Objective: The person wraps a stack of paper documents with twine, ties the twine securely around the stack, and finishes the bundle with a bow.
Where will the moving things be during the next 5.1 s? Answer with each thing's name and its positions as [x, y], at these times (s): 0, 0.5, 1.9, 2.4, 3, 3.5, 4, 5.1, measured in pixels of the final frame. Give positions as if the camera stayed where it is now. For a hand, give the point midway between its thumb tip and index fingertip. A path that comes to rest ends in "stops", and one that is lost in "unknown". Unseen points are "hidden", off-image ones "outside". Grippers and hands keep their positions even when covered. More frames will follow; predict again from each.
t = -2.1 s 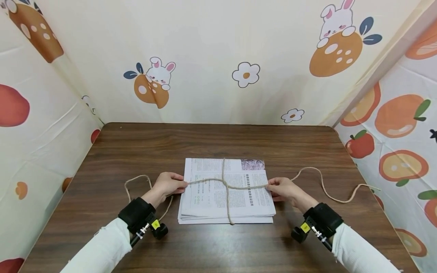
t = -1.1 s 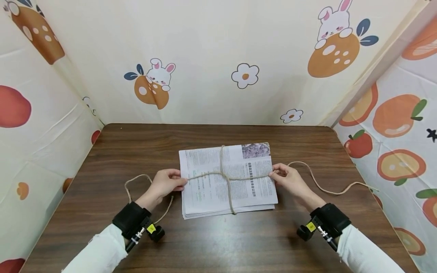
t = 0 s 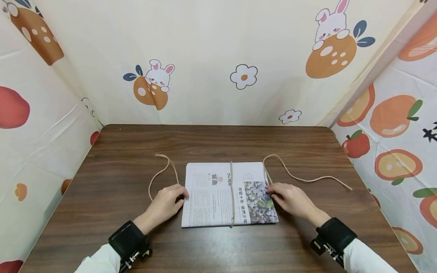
length of tan twine: [232, 190] [232, 190] [232, 190] [232, 191] [232, 177] [233, 185] [232, 180] [233, 179]
left hand: [184, 199] [180, 198] [163, 196] [191, 184] [227, 168] [213, 172] [192, 178] [191, 189]
right hand: [271, 195] [278, 192] [293, 208] [267, 198] [216, 197] [244, 185] [286, 169] [299, 165]

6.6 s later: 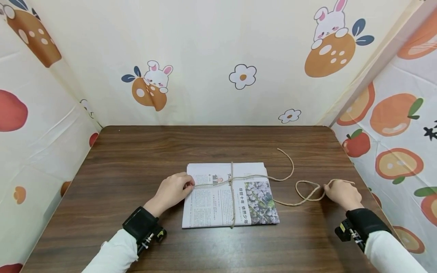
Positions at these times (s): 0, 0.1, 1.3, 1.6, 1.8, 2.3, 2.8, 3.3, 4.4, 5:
left hand: [192, 188] [191, 187] [193, 182] [202, 175] [213, 165] [234, 157] [231, 151] [224, 136] [213, 164] [213, 170]
right hand: [332, 192] [331, 194] [329, 139] [309, 130] [289, 135] [255, 150] [248, 148] [238, 173] [240, 186] [237, 184]

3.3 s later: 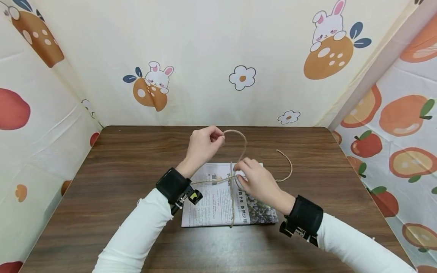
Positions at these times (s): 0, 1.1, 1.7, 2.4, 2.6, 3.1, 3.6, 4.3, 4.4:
left hand: [223, 137] [212, 164] [212, 171] [221, 182] [220, 180] [233, 183] stops
right hand: [236, 174] [238, 186] [236, 185] [237, 191] [239, 191] [243, 185] [249, 183] [267, 181] [268, 183]

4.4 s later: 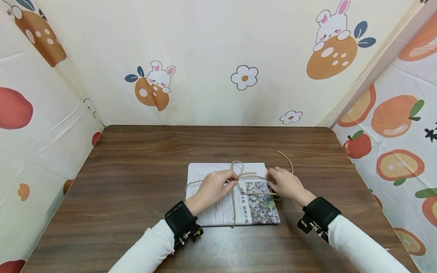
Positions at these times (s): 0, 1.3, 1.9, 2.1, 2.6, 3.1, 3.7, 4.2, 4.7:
length of tan twine: [238, 179] [230, 180] [231, 180] [232, 180] [232, 180] [232, 180] [232, 181] [230, 184] [231, 187]
left hand: [237, 182] [181, 187] [172, 203] [171, 203] [187, 191] [220, 191] [222, 193] [215, 202] [211, 211]
right hand: [270, 182] [279, 172] [278, 175] [278, 177] [265, 173] [253, 179] [250, 183] [252, 179] [252, 178]

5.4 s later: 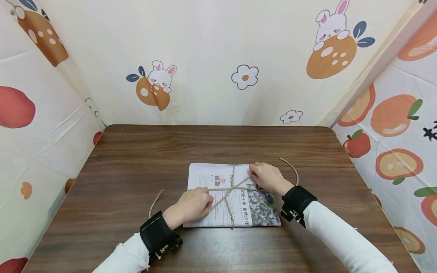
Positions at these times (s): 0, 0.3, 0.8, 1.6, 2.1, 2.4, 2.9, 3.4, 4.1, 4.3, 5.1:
left hand: [208, 210] [207, 211] [210, 203] [215, 196] [218, 195] [219, 193] [222, 191] [218, 185] [200, 156] [209, 151] [258, 169]
right hand: [253, 177] [253, 177] [255, 177] [255, 185] [244, 187] [245, 191] [251, 201] [257, 192] [275, 184] stops

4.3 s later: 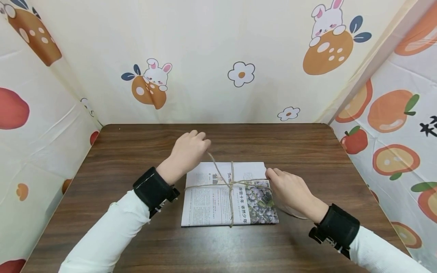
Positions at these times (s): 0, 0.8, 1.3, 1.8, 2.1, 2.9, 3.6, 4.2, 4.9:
length of tan twine: [231, 185] [233, 185] [233, 186] [238, 182] [238, 180] [242, 179] stops
left hand: [206, 150] [255, 167] [237, 181] [236, 188] [237, 182] [242, 176] stops
right hand: [271, 182] [270, 180] [265, 178] [264, 175] [266, 169] [252, 167] [247, 163] [248, 168] [263, 184]

